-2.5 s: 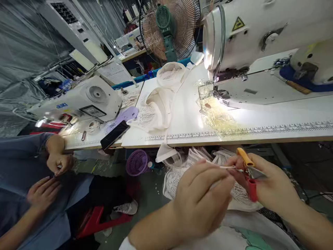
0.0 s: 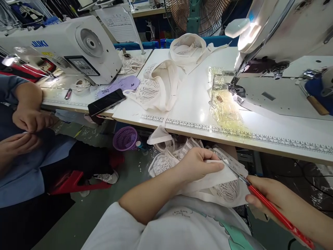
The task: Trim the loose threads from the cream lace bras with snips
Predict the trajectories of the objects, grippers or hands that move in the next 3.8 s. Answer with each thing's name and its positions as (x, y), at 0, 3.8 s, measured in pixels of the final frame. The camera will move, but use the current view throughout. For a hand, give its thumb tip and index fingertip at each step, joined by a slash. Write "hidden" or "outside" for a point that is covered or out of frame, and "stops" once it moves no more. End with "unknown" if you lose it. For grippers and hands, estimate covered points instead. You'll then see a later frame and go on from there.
cream lace bra: (166, 78) (211, 176)
left hand: (227, 165)/(222, 170) (187, 158)/(193, 155)

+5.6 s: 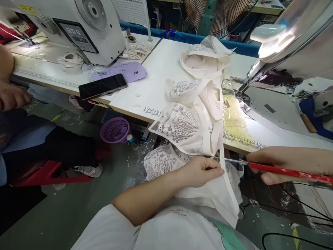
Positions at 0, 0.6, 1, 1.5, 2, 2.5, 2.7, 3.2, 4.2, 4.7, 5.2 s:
red and orange handled scissors: (251, 165) (251, 162) (249, 168) (255, 166) (250, 189) (312, 200) (305, 195) (280, 201) hidden hidden (265, 198)
cream lace bra: (216, 191) (216, 188) (216, 190) (225, 189) (224, 189) (242, 195) (245, 191) (248, 201) (254, 199) (242, 191) (240, 192)
left hand: (233, 173)/(210, 177) (230, 170)/(209, 173) (229, 170)/(212, 175) (233, 174)/(229, 178) (226, 171)/(219, 150) (250, 179)/(243, 179) (238, 167)/(225, 172) (260, 206)/(265, 194) (276, 181)/(256, 186) (250, 171)/(240, 177) (251, 172)/(241, 178)
right hand: (256, 177)/(265, 175) (259, 178)/(266, 175) (261, 188)/(256, 183) (254, 191)/(242, 175) (235, 186)/(242, 186) (264, 183)/(265, 186) (271, 177)/(272, 179) (250, 190)/(245, 190) unknown

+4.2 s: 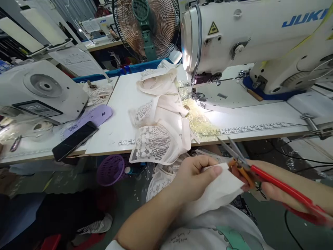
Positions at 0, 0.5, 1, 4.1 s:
red and orange handled scissors: hidden hidden (248, 179) (202, 173)
cream lace bra: (161, 115) (161, 115) (161, 115) (156, 195)
left hand: (226, 167)/(220, 177) (218, 163)/(213, 172) (218, 164)/(215, 173) (91, 210)/(104, 196)

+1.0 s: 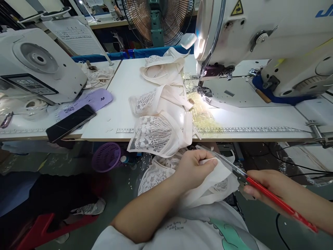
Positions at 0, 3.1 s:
red and orange handled scissors: (246, 178) (200, 169)
cream lace bra: (161, 104) (147, 191)
left hand: (218, 162)/(214, 170) (85, 194)/(99, 183)
right hand: (239, 184)/(258, 195) (195, 175)/(199, 174)

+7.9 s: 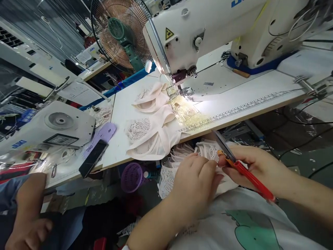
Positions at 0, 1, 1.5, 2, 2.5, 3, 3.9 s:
red and orange handled scissors: (235, 162) (244, 150) (252, 164) (252, 164) (253, 164) (254, 159) (227, 158)
cream lace bra: (221, 182) (221, 174) (223, 172) (224, 175) (223, 174) (217, 175) (213, 178)
left hand: (226, 178)/(220, 169) (222, 156)/(213, 164) (215, 154)/(212, 163) (221, 158)/(215, 166) (222, 156)/(215, 164) (215, 152)/(212, 159) (207, 155)/(208, 161)
right hand: (222, 168)/(225, 173) (238, 164)/(233, 167) (253, 184)/(273, 177) unknown

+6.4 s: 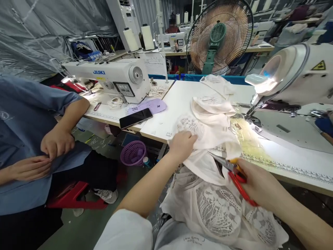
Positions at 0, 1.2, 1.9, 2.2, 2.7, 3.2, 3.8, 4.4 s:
red and orange handled scissors: (233, 170) (214, 129) (255, 204) (264, 174) (253, 182) (256, 182) (244, 182) hidden
cream lace bra: (208, 135) (198, 146) (207, 205) (208, 183) (213, 175) (210, 168) (206, 170) (244, 235)
cream lace bra: (219, 85) (219, 85) (219, 85) (219, 85) (213, 102) (212, 109) stops
left hand: (190, 141)/(195, 137) (177, 138)/(179, 136) (154, 197)/(164, 185) (151, 186)/(167, 174) (232, 134)/(231, 129) (196, 158)/(199, 158) (183, 168)/(187, 160) (242, 205)/(242, 207)
right hand: (232, 173)/(240, 177) (211, 133)/(215, 134) (248, 208)/(250, 210) (249, 182)/(252, 183) (239, 186)/(240, 189) (242, 188)/(249, 191) (222, 182)/(229, 183) unknown

